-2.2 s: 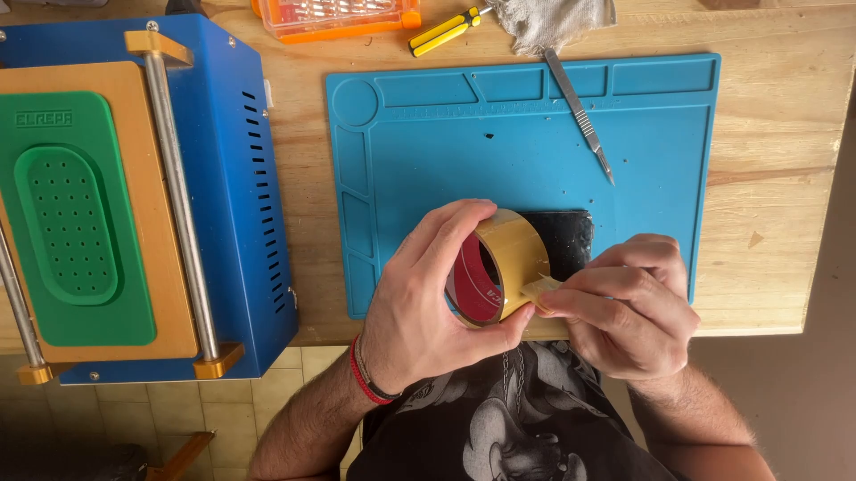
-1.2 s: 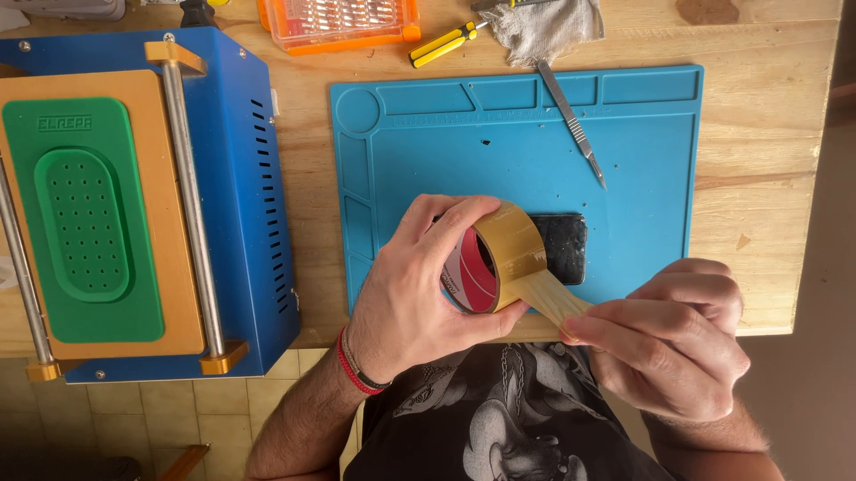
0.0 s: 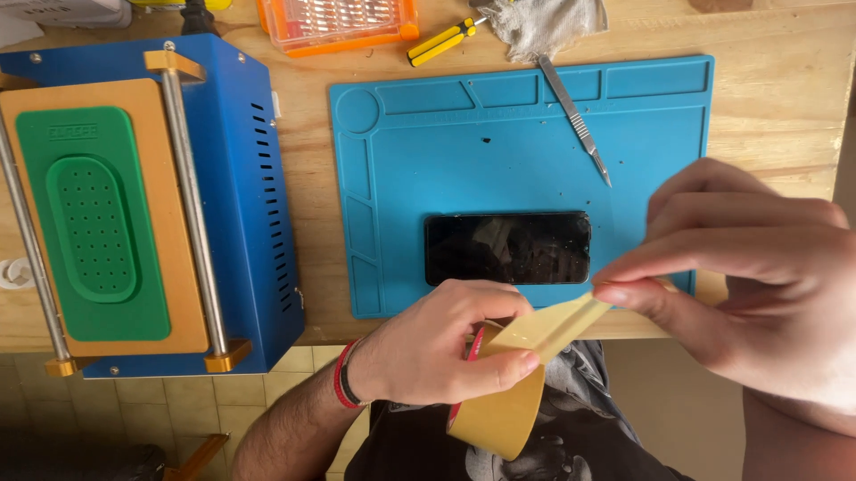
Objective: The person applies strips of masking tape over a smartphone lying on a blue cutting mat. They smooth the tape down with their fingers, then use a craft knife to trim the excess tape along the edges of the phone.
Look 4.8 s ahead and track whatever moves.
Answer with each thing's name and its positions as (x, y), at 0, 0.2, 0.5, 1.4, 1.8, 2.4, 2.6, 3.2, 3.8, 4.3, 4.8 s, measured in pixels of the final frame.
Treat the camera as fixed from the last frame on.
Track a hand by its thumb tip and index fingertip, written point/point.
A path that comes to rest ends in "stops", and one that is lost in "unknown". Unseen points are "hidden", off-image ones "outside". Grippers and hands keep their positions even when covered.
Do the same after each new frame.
roll of tan tape: (498, 394) (489, 384) (480, 420) (482, 421) (492, 420) (476, 402) (499, 357) (518, 326) (566, 322) (569, 310) (735, 300)
strip of tan tape: hidden hidden hidden hidden hidden hidden hidden hidden (480, 282) (459, 295) (494, 291)
small crumpled tape scrap: hidden hidden (559, 305) (684, 229) (688, 223) (705, 210) stops
left hand: (535, 356)/(484, 348) (523, 360)/(536, 362) (524, 370)/(525, 398) (520, 367)/(540, 387) (532, 367)/(550, 392) (505, 344)/(536, 350) (495, 302)/(532, 287) (474, 285)/(505, 249) (447, 271)/(424, 239) (382, 270)/(394, 263) (331, 263)/(339, 261)
right hand: (596, 295)/(600, 278) (583, 289)/(579, 275) (582, 316)/(561, 295) (692, 228)/(741, 211) (689, 218)/(753, 166) (692, 299)/(640, 273) (551, 409)/(523, 345) (514, 351)/(552, 365) (543, 360)/(602, 379) (540, 354)/(590, 356) (707, 354)/(753, 307)

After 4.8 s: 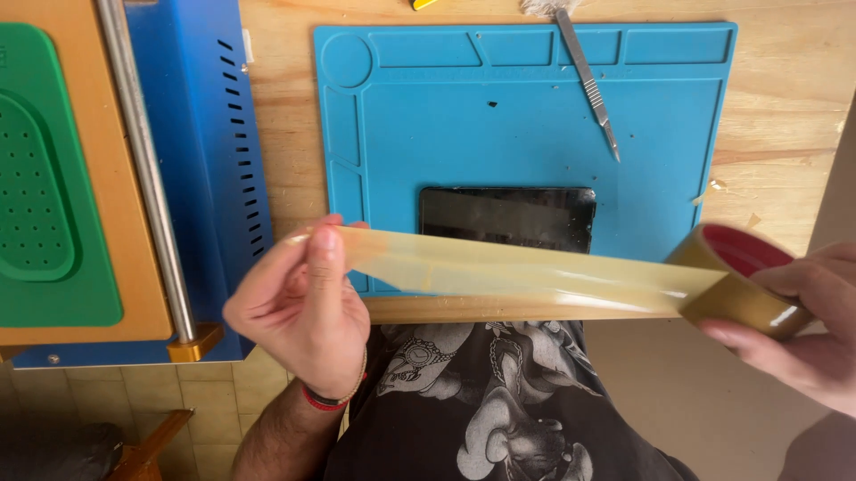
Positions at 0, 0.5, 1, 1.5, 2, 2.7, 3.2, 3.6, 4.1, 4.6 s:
roll of tan tape: (740, 281) (737, 273) (717, 264) (717, 262) (706, 251) (697, 245) (692, 247) (690, 248) (684, 252) (655, 231)
strip of tan tape: (502, 269) (495, 263) (475, 260) (487, 255) (492, 254) (488, 246) (486, 245) (483, 244) (481, 246) (469, 248)
left hand: (326, 234)/(334, 232) (312, 250)/(306, 235) (365, 270)/(294, 259) (365, 277)/(325, 279) (373, 265)/(347, 263) (377, 257)/(348, 249) (381, 260)/(350, 244) (376, 260)/(343, 240) stops
right hand: (708, 334)/(756, 288) (706, 322)/(725, 259) (683, 300)/(711, 262) (671, 291)/(703, 267) (650, 265)/(685, 255) (645, 255)/(672, 244) (644, 255)/(663, 239) (642, 255)/(663, 239) (638, 259)/(667, 221) (631, 264)/(577, 218)

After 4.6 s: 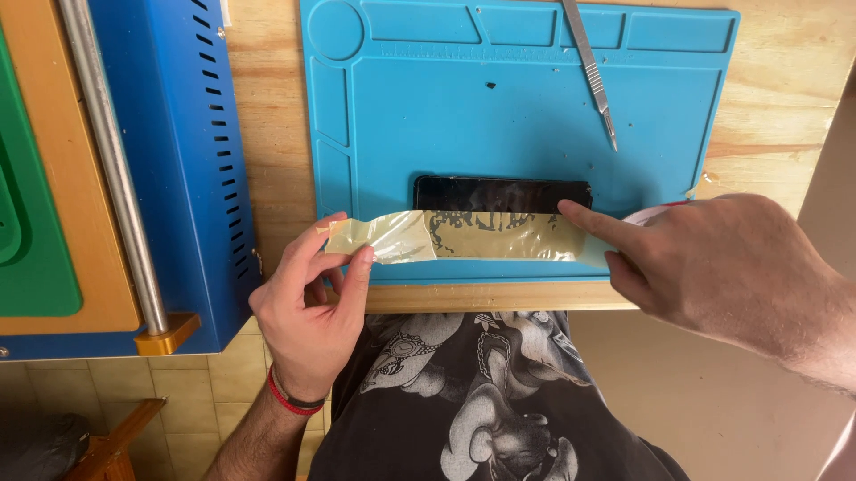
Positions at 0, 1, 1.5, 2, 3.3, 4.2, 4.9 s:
roll of tan tape: (655, 220) (648, 235) (645, 242) (677, 240) (709, 226) stops
strip of tan tape: (465, 235) (458, 240) (468, 239) (483, 233) (467, 227) stops
left hand: (366, 250)/(335, 229) (359, 260)/(317, 231) (476, 265)/(454, 198) (475, 251)/(484, 199) (489, 331)/(444, 222) (498, 338)/(468, 227) (542, 352)/(541, 232)
right hand: (629, 254)/(575, 206) (625, 258)/(579, 210) (623, 260)/(576, 208) (654, 255)/(672, 222) (492, 329)/(552, 223) (489, 335)/(527, 228) (511, 316)/(535, 249)

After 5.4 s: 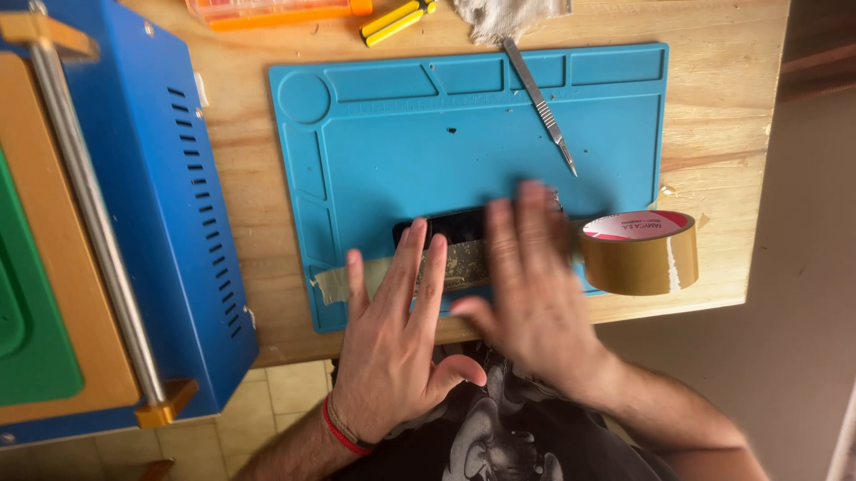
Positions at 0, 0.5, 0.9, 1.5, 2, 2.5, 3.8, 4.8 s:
roll of tan tape: (639, 251) (639, 251) (639, 251) (639, 251) (639, 251) (639, 251) (733, 248) (609, 261)
metal craft knife: (539, 104) (539, 104) (526, 107) (596, 133) (578, 201) (577, 211) outside (786, 193)
left hand: (489, 379)/(440, 242) (598, 352)/(608, 258) (608, 347)/(627, 261) (617, 345)/(623, 261) (613, 335)/(626, 262) (609, 337)/(628, 264) (610, 332)/(578, 241) (541, 300)/(536, 271)
right hand: (450, 311)/(497, 204) (623, 100)/(620, 103) (526, 124)/(546, 125) (597, 164)/(589, 176) (567, 233)/(591, 236) (569, 238)/(605, 232) (766, 314)/outside (616, 315)/(697, 310)

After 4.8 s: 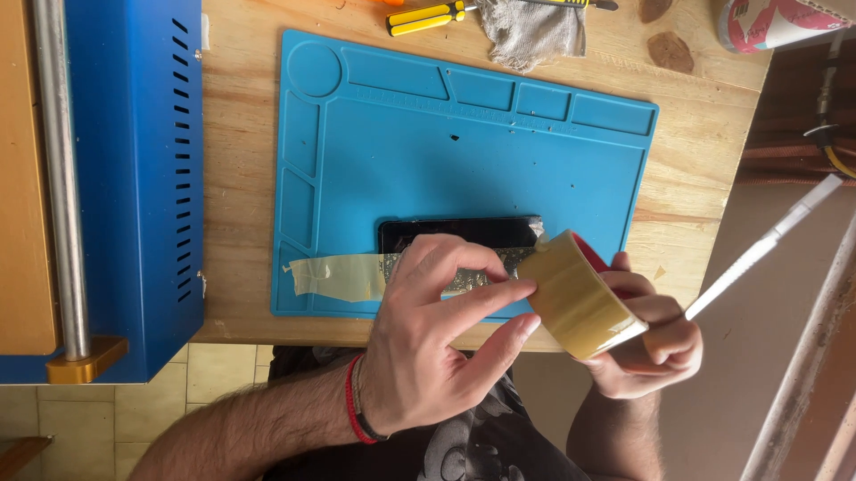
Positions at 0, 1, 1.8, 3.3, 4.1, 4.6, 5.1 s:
roll of tan tape: (582, 294) (554, 301) (563, 280) (559, 284) (551, 283) (544, 292) (548, 296)
metal craft knife: (749, 259) (680, 373) (703, 313) (695, 331) (675, 295) (639, 318) (604, 276)
left hand: (533, 314)/(530, 287) (487, 287)/(485, 308) (498, 281)/(498, 255) (504, 280)/(507, 276) (492, 293)/(498, 292) (523, 280)/(510, 236) (477, 287)/(478, 291)
right hand: (581, 346)/(655, 353) (544, 345)/(586, 369) (563, 336)/(614, 351) (559, 342)/(609, 358) (558, 339)/(609, 354) (543, 347)/(596, 364) (535, 339)/(594, 355)

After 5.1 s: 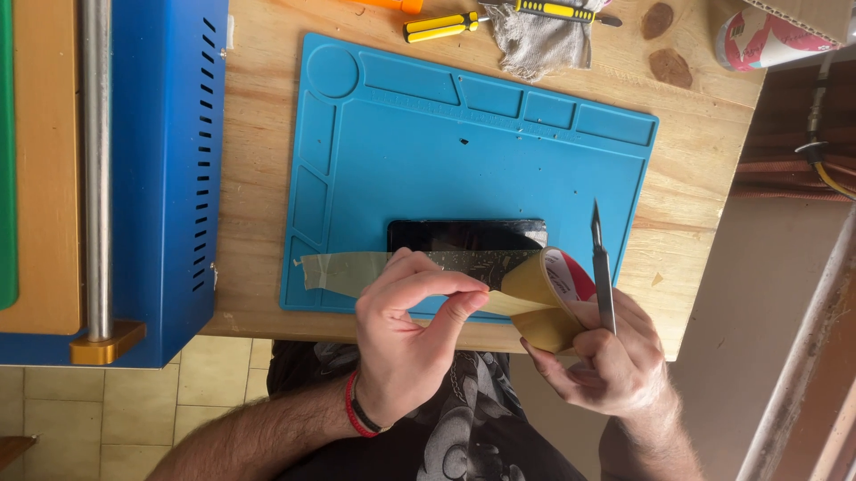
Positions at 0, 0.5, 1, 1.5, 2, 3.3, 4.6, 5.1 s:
roll of tan tape: (548, 299) (612, 309) (642, 288) (680, 409) (697, 338) (661, 256) (644, 275) (614, 250)
metal craft knife: (603, 281) (651, 267) (639, 230) (629, 376) (674, 278) (623, 185) (611, 218) (571, 195)
left hand: (483, 286)/(484, 290) (392, 252)/(390, 255) (449, 290)/(435, 272) (538, 360)/(551, 269) (487, 327)/(488, 315) (511, 265)/(512, 223) (437, 276)/(435, 274) (394, 269)/(373, 273)
right hand: (535, 341)/(593, 357) (577, 350)/(660, 353) (615, 331)/(696, 324) (663, 480)/(751, 465) (682, 402)/(784, 378) (622, 298)/(714, 282) (617, 332)/(698, 313) (588, 284)/(582, 213)

